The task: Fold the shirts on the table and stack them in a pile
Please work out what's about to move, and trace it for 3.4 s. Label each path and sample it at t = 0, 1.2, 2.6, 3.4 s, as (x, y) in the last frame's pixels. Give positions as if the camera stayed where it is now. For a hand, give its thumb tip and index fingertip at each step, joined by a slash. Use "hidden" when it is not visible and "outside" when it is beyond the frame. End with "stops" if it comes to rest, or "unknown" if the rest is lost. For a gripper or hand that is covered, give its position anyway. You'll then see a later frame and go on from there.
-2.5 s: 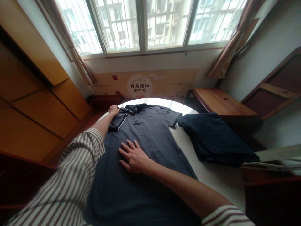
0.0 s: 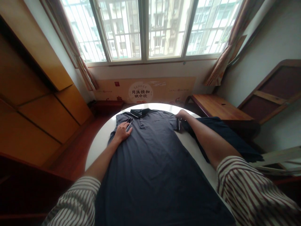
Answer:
left hand: (131, 128)/(130, 124) (132, 128)/(131, 124) (134, 173)/(133, 170) outside
right hand: (175, 117)/(177, 115) (160, 110)/(159, 106) (194, 221)/(182, 200) (212, 221)/(197, 214)

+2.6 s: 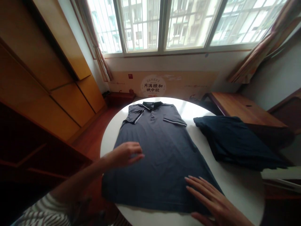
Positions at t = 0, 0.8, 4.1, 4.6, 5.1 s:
dark grey polo shirt with white trim: (154, 144) (155, 147) (158, 153) (156, 147) (155, 143)
left hand: (142, 157)/(141, 155) (115, 195)/(123, 193) (86, 199)/(90, 196) unknown
right hand: (194, 208)/(185, 188) (212, 211)/(198, 202) (244, 219)/(232, 211) unknown

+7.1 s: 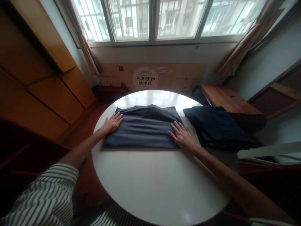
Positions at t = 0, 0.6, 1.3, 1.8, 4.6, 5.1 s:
dark grey polo shirt with white trim: (146, 127) (148, 128) (144, 127) (145, 127) (168, 126) (165, 126)
left hand: (122, 121)/(123, 115) (139, 135)/(143, 130) (119, 111)/(114, 107) (119, 122)/(116, 123) (155, 144)/(161, 145) (142, 138)/(148, 137)
right hand: (169, 133)/(171, 124) (162, 126)/(161, 119) (154, 113)/(157, 107) unknown

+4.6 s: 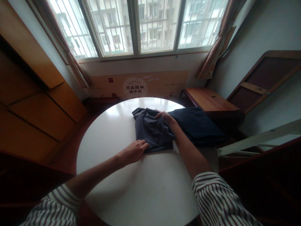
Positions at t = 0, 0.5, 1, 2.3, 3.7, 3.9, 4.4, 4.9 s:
left hand: (142, 150)/(148, 149) (128, 145)/(134, 143) (145, 143)/(149, 140) (171, 146)/(169, 147) (143, 150)/(145, 148) (149, 146)/(153, 142) (151, 147)/(155, 144) (147, 150)/(151, 146)
right hand: (153, 113)/(151, 110) (155, 112)/(154, 112) (156, 116)/(155, 114) (157, 112)/(156, 110) (143, 107)/(143, 107) (152, 111)/(154, 110) (155, 112)/(157, 110) (166, 138)/(164, 128)

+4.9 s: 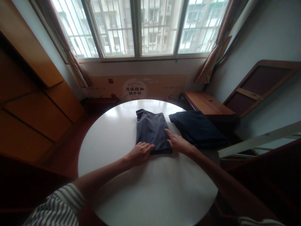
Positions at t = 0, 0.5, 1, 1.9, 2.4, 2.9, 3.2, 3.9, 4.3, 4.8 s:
dark grey polo shirt with white trim: (152, 132) (153, 132) (153, 135) (154, 132) (136, 129) (134, 134) (135, 134) (130, 157) stops
left hand: (149, 152)/(154, 148) (149, 150)/(151, 148) (152, 122)/(153, 119) (162, 158)/(162, 141) (109, 128)/(109, 128) (131, 121)/(129, 114) (129, 116)/(129, 119) (128, 136)/(131, 136) (118, 130)/(117, 126) (131, 128)/(131, 122)
right hand: (168, 140)/(165, 130) (169, 148)/(169, 142) (164, 159)/(161, 145) (168, 146)/(164, 146) (157, 145)/(158, 133) (161, 138)/(160, 140) (161, 136)/(162, 134) (147, 143)/(145, 131) (160, 136)/(153, 134) (154, 152)/(147, 154)

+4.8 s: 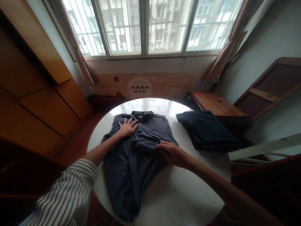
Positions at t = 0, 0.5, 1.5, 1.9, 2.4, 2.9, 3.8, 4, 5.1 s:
dark grey polo shirt with white trim: (136, 153) (145, 151) (146, 150) (145, 151) (145, 150) (147, 152) (150, 157) (150, 157) (150, 137)
left hand: (138, 126)/(137, 121) (141, 115)/(140, 113) (148, 122)/(149, 120) (138, 118)/(138, 114) (141, 114)/(141, 110) (142, 115)/(140, 111) (125, 148)/(129, 150) (133, 138)/(132, 131) (119, 150)/(121, 150)
right hand: (161, 152)/(155, 153) (186, 163)/(176, 155) (152, 117)/(149, 116) (145, 120)/(149, 113) (144, 112)/(147, 109) (142, 118)/(146, 113) (179, 181)/(177, 180) (157, 154)/(153, 146) (189, 169)/(177, 166)

